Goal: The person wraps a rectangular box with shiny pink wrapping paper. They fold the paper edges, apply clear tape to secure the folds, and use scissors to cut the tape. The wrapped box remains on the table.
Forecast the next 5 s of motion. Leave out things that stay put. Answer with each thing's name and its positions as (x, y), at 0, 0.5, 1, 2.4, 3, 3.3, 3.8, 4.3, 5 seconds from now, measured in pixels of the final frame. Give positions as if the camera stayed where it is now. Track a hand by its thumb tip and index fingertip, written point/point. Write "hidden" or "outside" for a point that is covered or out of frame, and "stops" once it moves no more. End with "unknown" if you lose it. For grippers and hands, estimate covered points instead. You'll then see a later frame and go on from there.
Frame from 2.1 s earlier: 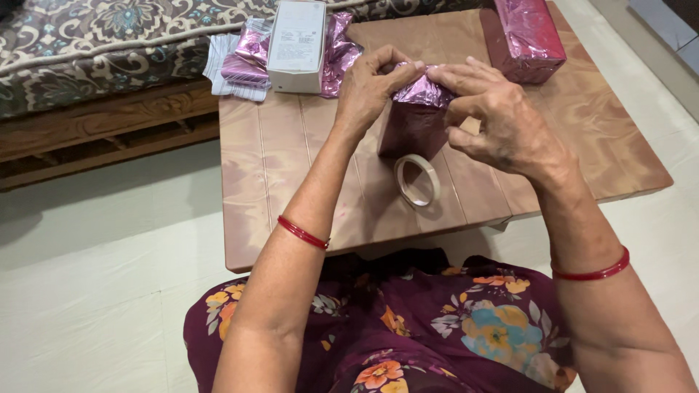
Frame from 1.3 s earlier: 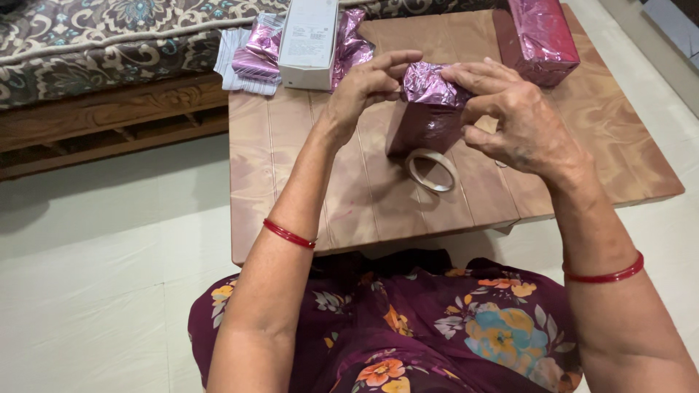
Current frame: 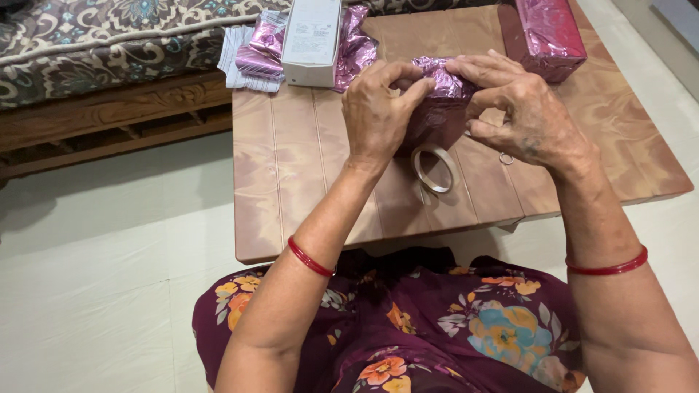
roll of clear tape: (434, 168) (435, 169) (436, 170) (398, 140) (397, 144) (400, 139) (400, 170) (396, 137) (394, 154)
left hand: (432, 79)/(416, 76) (426, 69)/(419, 70) (422, 68)/(416, 46) (416, 73)/(420, 59) stops
right hand: (473, 127)/(474, 120) (474, 129)/(476, 124) (476, 130)/(476, 127) (441, 76)/(435, 66) (429, 65)/(430, 58) (434, 99)/(434, 88) (432, 125)/(430, 109) (438, 76)/(435, 87) (435, 87)/(430, 89)

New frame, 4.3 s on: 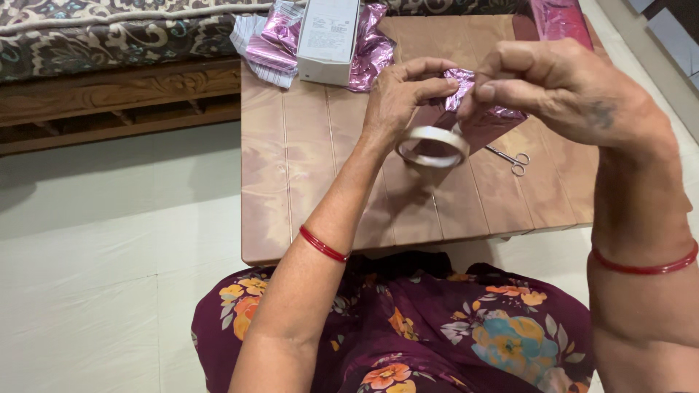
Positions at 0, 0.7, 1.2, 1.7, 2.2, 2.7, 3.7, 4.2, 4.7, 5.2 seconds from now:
roll of clear tape: (433, 147) (428, 163) (438, 142) (434, 145) (434, 145) (434, 145) (432, 141) (434, 143) (433, 147) (445, 151)
left hand: (451, 82)/(454, 69) (450, 82)/(453, 69) (452, 84)/(454, 70) (451, 85)/(455, 71) (452, 87)/(455, 71) (453, 88)/(456, 73) (453, 85)/(443, 56) (453, 88)/(438, 54) (426, 79)/(425, 57) (445, 130)/(438, 114)
right hand: (486, 90)/(478, 100) (480, 100)/(471, 101) (485, 78)/(484, 75) (483, 64)/(483, 61) (467, 60)/(467, 56) (467, 63)/(468, 55) (463, 67)/(462, 54) (465, 88)/(466, 67) (458, 113)/(467, 75) (459, 105)/(460, 70)

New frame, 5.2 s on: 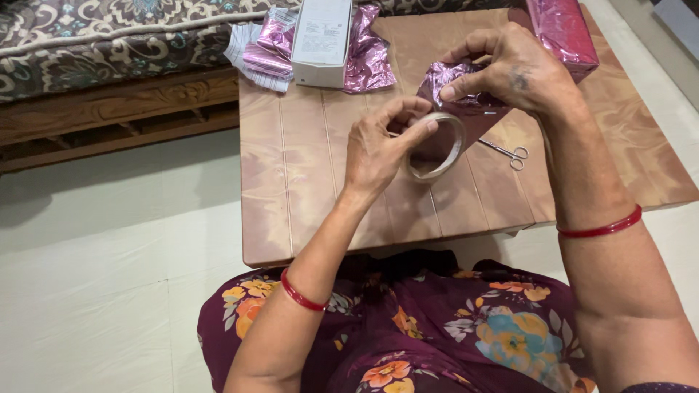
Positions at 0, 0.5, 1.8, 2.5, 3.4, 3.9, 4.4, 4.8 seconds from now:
roll of clear tape: (435, 146) (433, 152) hidden hidden (400, 139) (400, 132) stops
left hand: (433, 125)/(426, 110) (438, 132)/(434, 111) (466, 72)/(431, 64) (446, 112)/(441, 105) (447, 136)/(438, 102) (442, 141)/(438, 103) stops
right hand: (446, 99)/(446, 65) (445, 99)/(443, 67) (449, 92)/(447, 70) (455, 87)/(442, 62) (450, 73)/(441, 62) (435, 71)/(439, 63) (440, 69)/(439, 49) (509, 53)/(506, 46)

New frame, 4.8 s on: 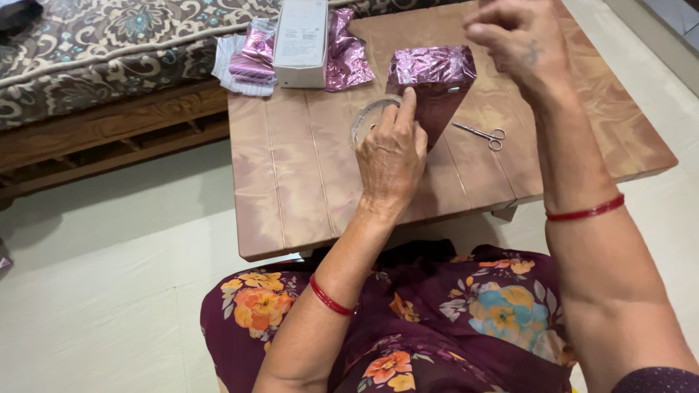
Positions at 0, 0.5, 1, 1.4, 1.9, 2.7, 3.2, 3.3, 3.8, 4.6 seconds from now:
roll of clear tape: (376, 120) (375, 120) (373, 120) (373, 121) (379, 121) (392, 119) stops
small steel scissors: (483, 134) (476, 131) (483, 131) (491, 131) (508, 123) (439, 120) (431, 115) stops
left hand: (414, 124)/(409, 88) (414, 124)/(408, 87) (412, 124)/(407, 87) (411, 125)/(405, 88) (410, 121)/(405, 88) (406, 118)/(390, 88) (404, 118)/(393, 97) (404, 116)/(394, 96) stops
right hand: (473, 37)/(470, 31) (484, 135)/(489, 131) (487, 141)/(498, 140) (498, 142)/(502, 140) (519, 136)/(506, 132) (462, 143)/(454, 129) (454, 137)/(448, 128) (454, 137)/(448, 128) (456, 135)/(450, 128) (448, 142)/(452, 133)

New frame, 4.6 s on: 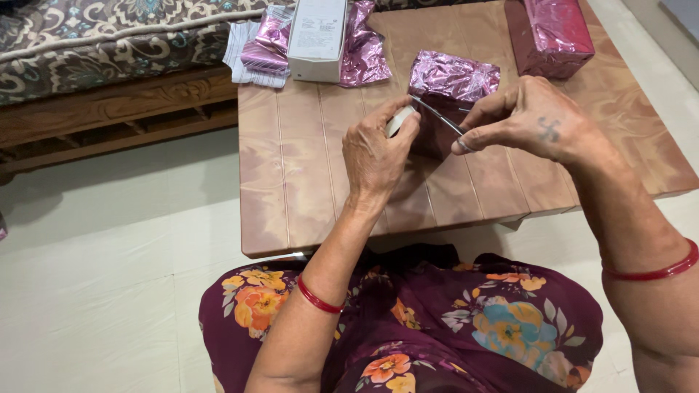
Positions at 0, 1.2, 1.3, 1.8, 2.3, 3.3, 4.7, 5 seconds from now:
roll of clear tape: (399, 122) (398, 124) (400, 126) (403, 130) (404, 135) (406, 147) (408, 157) (400, 178)
small steel scissors: (443, 120) (445, 122) (447, 126) (530, 96) (481, 142) hidden hidden hidden
left hand: (415, 115)/(408, 99) (413, 114)/(407, 101) (414, 117)/(408, 105) (416, 124)/(414, 112) (420, 130)/(418, 119) (421, 142)/(417, 122) (427, 178)/(422, 120) (428, 159)/(415, 139)
right hand: (461, 149)/(465, 140) (461, 149)/(464, 137) (466, 156)/(473, 143) (525, 106)/(534, 101) (496, 147)/(492, 142) (434, 128)/(430, 131) (423, 136)/(425, 133) (437, 132)/(439, 129)

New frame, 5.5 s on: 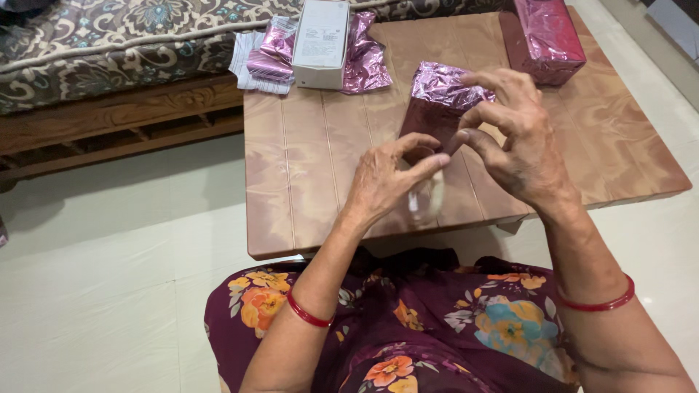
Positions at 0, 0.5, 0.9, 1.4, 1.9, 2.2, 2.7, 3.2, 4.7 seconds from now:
shiny pink foil-wrapped box: (442, 107) (452, 105) (449, 105) (471, 109) (442, 115) (432, 120) (429, 129) (437, 128) (429, 117)
roll of clear tape: (426, 194) (468, 182) (510, 139) (468, 157) (456, 160) (437, 184) (425, 183) (434, 188) (440, 167)
left hand: (441, 160)/(436, 147) (498, 110)/(481, 53) (481, 111)/(481, 84) (445, 109)/(453, 112) (422, 105)/(425, 55) (422, 103)/(427, 72) (428, 104)/(429, 84) (442, 106)/(431, 93) (418, 140)/(431, 105)
right hand: (459, 135)/(468, 130) (507, 123)/(515, 116) (539, 115)/(551, 115) (496, 109)/(502, 104) (491, 132)/(491, 130) (457, 145)/(464, 137) (451, 156)/(457, 145) (451, 158)/(452, 144) (466, 115)/(472, 115)

